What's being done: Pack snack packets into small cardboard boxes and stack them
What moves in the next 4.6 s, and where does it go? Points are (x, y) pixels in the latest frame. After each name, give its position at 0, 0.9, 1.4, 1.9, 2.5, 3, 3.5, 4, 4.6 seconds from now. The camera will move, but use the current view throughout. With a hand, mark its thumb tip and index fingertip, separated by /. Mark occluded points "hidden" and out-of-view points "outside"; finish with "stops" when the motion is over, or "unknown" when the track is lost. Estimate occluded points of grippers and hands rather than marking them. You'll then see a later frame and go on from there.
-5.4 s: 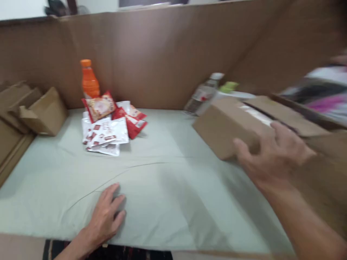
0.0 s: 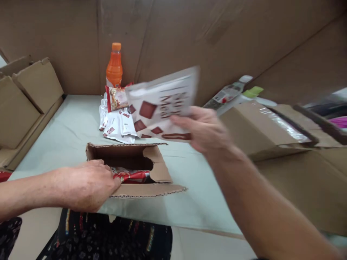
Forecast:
small cardboard box with clear tape: hidden (131, 175) (130, 176) (130, 182) (126, 180) (132, 166) (133, 161) (185, 167) (322, 179)
white snack sachet: (162, 105) (123, 166) (123, 166) (123, 166) (123, 166) (123, 166) hidden hidden hidden
white snack sachet: (128, 123) (128, 123) (132, 124) (126, 161) (120, 158) (131, 159) hidden hidden hidden
right hand: (160, 119)/(158, 116) (143, 151)/(128, 151) (134, 123)/(136, 126) (167, 167)/(161, 173) (133, 159)/(124, 160) (142, 131)/(138, 133) (146, 185)/(136, 160) (184, 191)/(175, 168) (331, 199)/(344, 190)

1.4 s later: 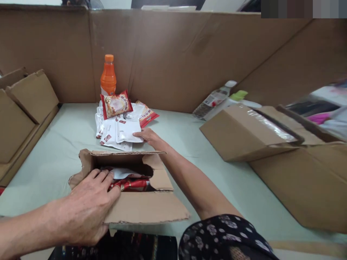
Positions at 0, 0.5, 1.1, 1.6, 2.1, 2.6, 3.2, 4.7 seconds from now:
small cardboard box with clear tape: (130, 188) (129, 185) (129, 181) (129, 171) (126, 170) (156, 171) (301, 177) (283, 182)
small cardboard box with torn flaps: (13, 126) (13, 126) (13, 126) (13, 126) (13, 126) hidden hidden (19, 150)
white snack sachet: (129, 131) (125, 174) (118, 167) (130, 169) hidden hidden hidden hidden
white snack sachet: hidden (122, 132) (122, 132) (122, 132) (122, 132) (122, 132) (122, 132) (111, 138)
left hand: (105, 222)/(115, 193) (104, 215)/(119, 191) (101, 213)/(118, 194) (97, 193)/(103, 178) (96, 177)/(105, 164) (131, 178)/(144, 163) (156, 193)/(169, 182) (3, 160)/(6, 154)
right hand: (131, 129)/(133, 132) (166, 178)/(161, 184) (132, 168)/(123, 169) (140, 139)/(135, 140) (146, 194)/(135, 168) (186, 199)/(174, 175) (326, 199)/(337, 188) (127, 144)/(126, 146)

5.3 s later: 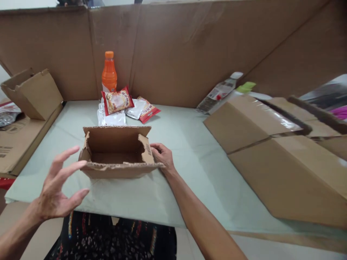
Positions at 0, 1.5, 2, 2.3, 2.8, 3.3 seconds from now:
small cardboard box with torn flaps: (118, 153) (112, 156) (117, 159) (119, 162) (121, 166) (113, 165)
red snack packet with food picture: (117, 100) (117, 100) (165, 155) (180, 142) (156, 117) (125, 150)
left hand: (84, 180)/(87, 163) (98, 178)/(92, 145) (95, 179)/(90, 149) unknown
right hand: (150, 148)/(149, 147) (176, 149)/(180, 147) (158, 152)/(157, 143) (181, 143)/(186, 140) (138, 139)/(151, 125) (140, 157)/(149, 161)

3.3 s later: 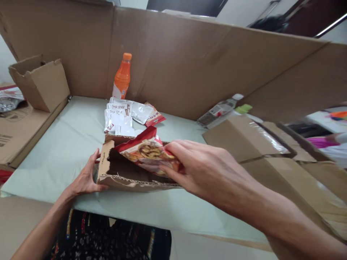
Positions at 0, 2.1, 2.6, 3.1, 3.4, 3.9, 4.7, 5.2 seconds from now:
small cardboard box with torn flaps: (136, 168) (157, 170) (151, 174) (149, 172) (149, 172) (149, 169) (148, 173) (155, 175)
red snack packet with food picture: (147, 153) (149, 174) stops
white snack sachet: (126, 132) (181, 110) (140, 156) (134, 166) (134, 164) (134, 164) hidden hidden
white snack sachet: (117, 121) (117, 121) (117, 121) (117, 121) (117, 121) (123, 127) (130, 155) (142, 163)
left hand: (108, 186)/(97, 148) (124, 184)/(152, 185) (119, 182)/(126, 186) (115, 183)/(125, 180) (120, 188)/(125, 184) (122, 185)/(125, 182) (123, 178)/(127, 181) (120, 185)/(135, 182)
right hand: (163, 162)/(173, 167) (186, 126)/(183, 125) (169, 166)/(157, 170) (151, 160)/(145, 165) (133, 118)/(128, 113) (130, 127)/(128, 126) (152, 166)/(144, 165) (150, 156)/(137, 155)

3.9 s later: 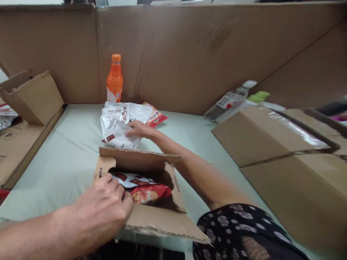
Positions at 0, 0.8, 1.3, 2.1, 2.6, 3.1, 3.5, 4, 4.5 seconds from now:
small cardboard box with torn flaps: (144, 195) (141, 194) (144, 206) (142, 188) (137, 183) (218, 151) (236, 127) (234, 138) (234, 138)
white snack sachet: (120, 135) (125, 171) (139, 182) (144, 175) hidden hidden hidden hidden hidden
left hand: (119, 208)/(122, 205) (119, 200)/(125, 202) (113, 213)/(130, 209) (100, 178)/(100, 161) (100, 180)/(106, 171) (154, 163)/(152, 148) (145, 172)/(148, 166) (145, 192)/(147, 180) (25, 101)/(11, 89)
right hand: (128, 134)/(125, 133) (152, 183)/(143, 182) (147, 174)/(133, 171) (166, 186)/(157, 159) (153, 203)/(144, 173) (223, 165)/(233, 147) (232, 133)/(253, 124) (155, 192)/(149, 178) (148, 209)/(142, 194)

